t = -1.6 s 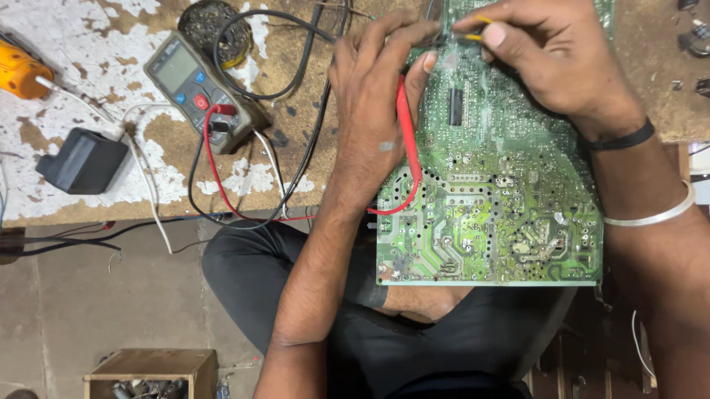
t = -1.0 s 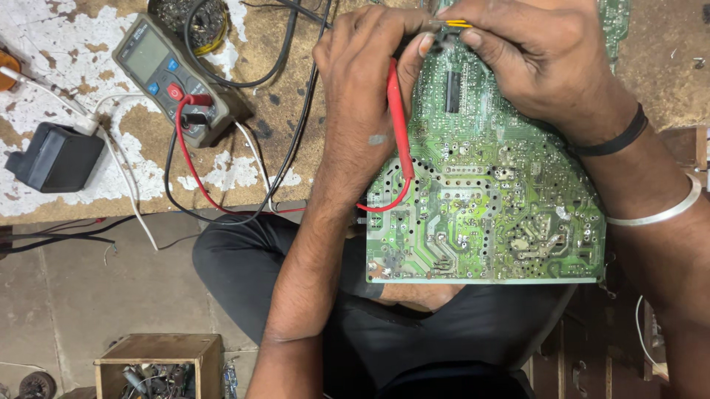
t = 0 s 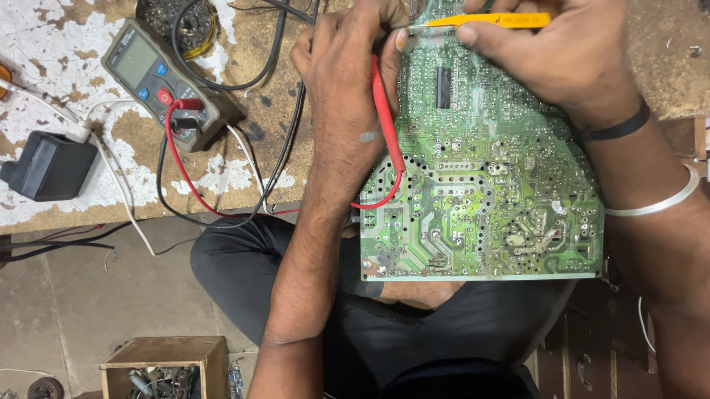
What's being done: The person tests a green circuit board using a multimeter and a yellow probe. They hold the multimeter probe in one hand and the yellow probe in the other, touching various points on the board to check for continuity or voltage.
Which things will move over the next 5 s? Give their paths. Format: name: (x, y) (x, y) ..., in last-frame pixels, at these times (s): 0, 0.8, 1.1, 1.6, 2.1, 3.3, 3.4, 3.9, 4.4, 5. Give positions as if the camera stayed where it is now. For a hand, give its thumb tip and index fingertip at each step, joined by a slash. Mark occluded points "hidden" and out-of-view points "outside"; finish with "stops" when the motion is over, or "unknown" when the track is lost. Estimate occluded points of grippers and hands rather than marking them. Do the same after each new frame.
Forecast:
yellow tweezers: (488, 20) outside outside outside (557, 10) (523, 119) (524, 117) (520, 117) (518, 110) (509, 108)
red multimeter probe: (385, 111) (392, 106) (379, 94) (377, 94) (377, 95) (391, 97) (390, 95) (390, 95) (390, 84) (379, 90)
left hand: (405, 31)/(399, 10) (431, 34)/outside (408, 17)/outside (399, 19)/outside (391, 23)/outside (397, 28)/outside (396, 27)/outside (396, 28)/(391, 0) (401, 16)/outside (389, 23)/outside
right hand: (475, 28)/(487, 23) outside outside (472, 24)/outside (477, 83)/(472, 57) (470, 150)/(468, 139) (472, 148)/(470, 139) (469, 145)/(471, 135) (474, 136)/(473, 129) (466, 136)/(465, 129)

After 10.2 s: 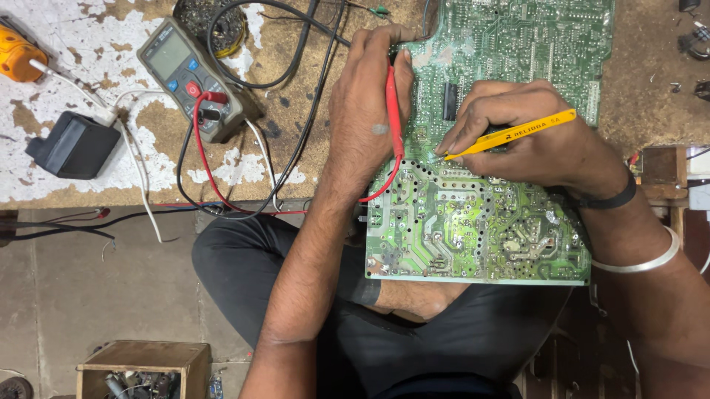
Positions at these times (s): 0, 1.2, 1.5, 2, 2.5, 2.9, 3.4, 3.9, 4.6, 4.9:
yellow tweezers: (510, 134) (511, 136) (510, 136) (511, 138) (511, 139) (514, 139) (513, 137) (555, 105) (530, 132) (515, 144)
right hand: (463, 164)/(463, 152) (460, 159)/(464, 151) (462, 160)/(462, 152) (461, 162)/(461, 151) (464, 163)/(464, 153) (467, 156)/(466, 150) (465, 151)/(467, 143) (496, 115)/(490, 110) (465, 147)/(461, 134) (466, 165)/(451, 154)

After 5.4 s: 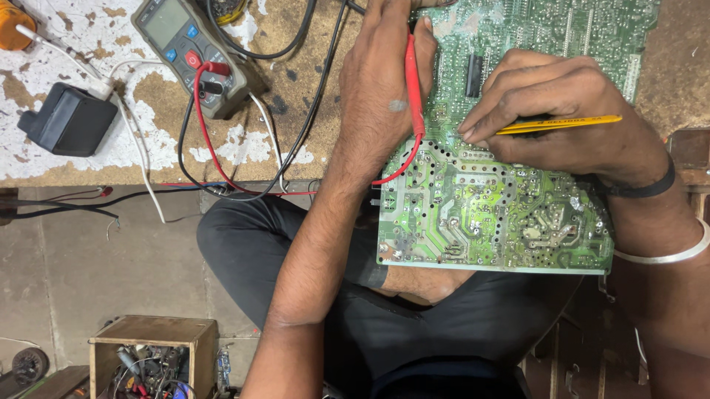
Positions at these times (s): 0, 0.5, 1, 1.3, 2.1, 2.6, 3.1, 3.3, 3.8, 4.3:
yellow tweezers: (544, 125) (541, 134) (541, 135) (565, 108) (541, 134) stops
left hand: (426, 22)/outside (423, 27)/(414, 6) (428, 28)/(416, 15) (426, 28)/(414, 20) (428, 39)/(415, 38) (431, 41)/(416, 44) (430, 43)/(416, 55) (430, 44)/(415, 54) (428, 44)/(414, 57) (428, 40)/(416, 45)
right hand: (487, 149)/(477, 141) (483, 153)/(473, 141) (476, 152)/(470, 143) (492, 129)/(496, 110) (474, 155)/(476, 136) (471, 152)/(479, 134) (474, 155)/(481, 137) stops

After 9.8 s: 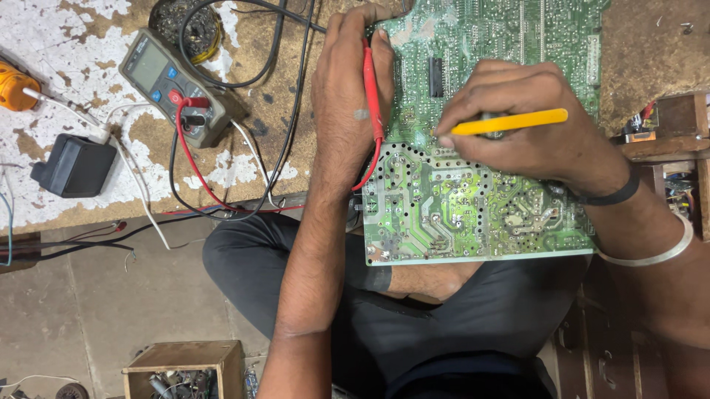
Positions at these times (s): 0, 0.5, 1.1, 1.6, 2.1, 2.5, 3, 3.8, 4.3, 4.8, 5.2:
yellow tweezers: (501, 124) (498, 133) (500, 131) (498, 138) (497, 142) (499, 137) (499, 137) (498, 140) (471, 130) (459, 120) (452, 116)
red multimeter probe: (372, 92) (371, 92) (373, 89) (371, 91) (371, 91) (373, 87) (371, 90) (374, 91) (345, 83) (335, 74) (340, 85)
left hand: (380, 35)/(377, 12) (379, 35)/(376, 12) (381, 32)/(385, 11) (380, 32)/(385, 12) (381, 33)/(380, 9) (380, 31)/(387, 8) (380, 32)/(378, 9) (386, 40)/(381, 20) (366, 43)/(367, 27) (353, 36)/(351, 20) (355, 41)/(353, 25)
right hand: (452, 147)/(447, 136) (457, 145)/(449, 143) (457, 144)/(449, 142) (456, 147)/(449, 144) (454, 149)/(449, 147) (458, 147)/(450, 146) (457, 148)/(451, 148) (461, 150)/(446, 144) (440, 148)/(425, 143) (428, 147)/(415, 138) (422, 135)/(410, 125)

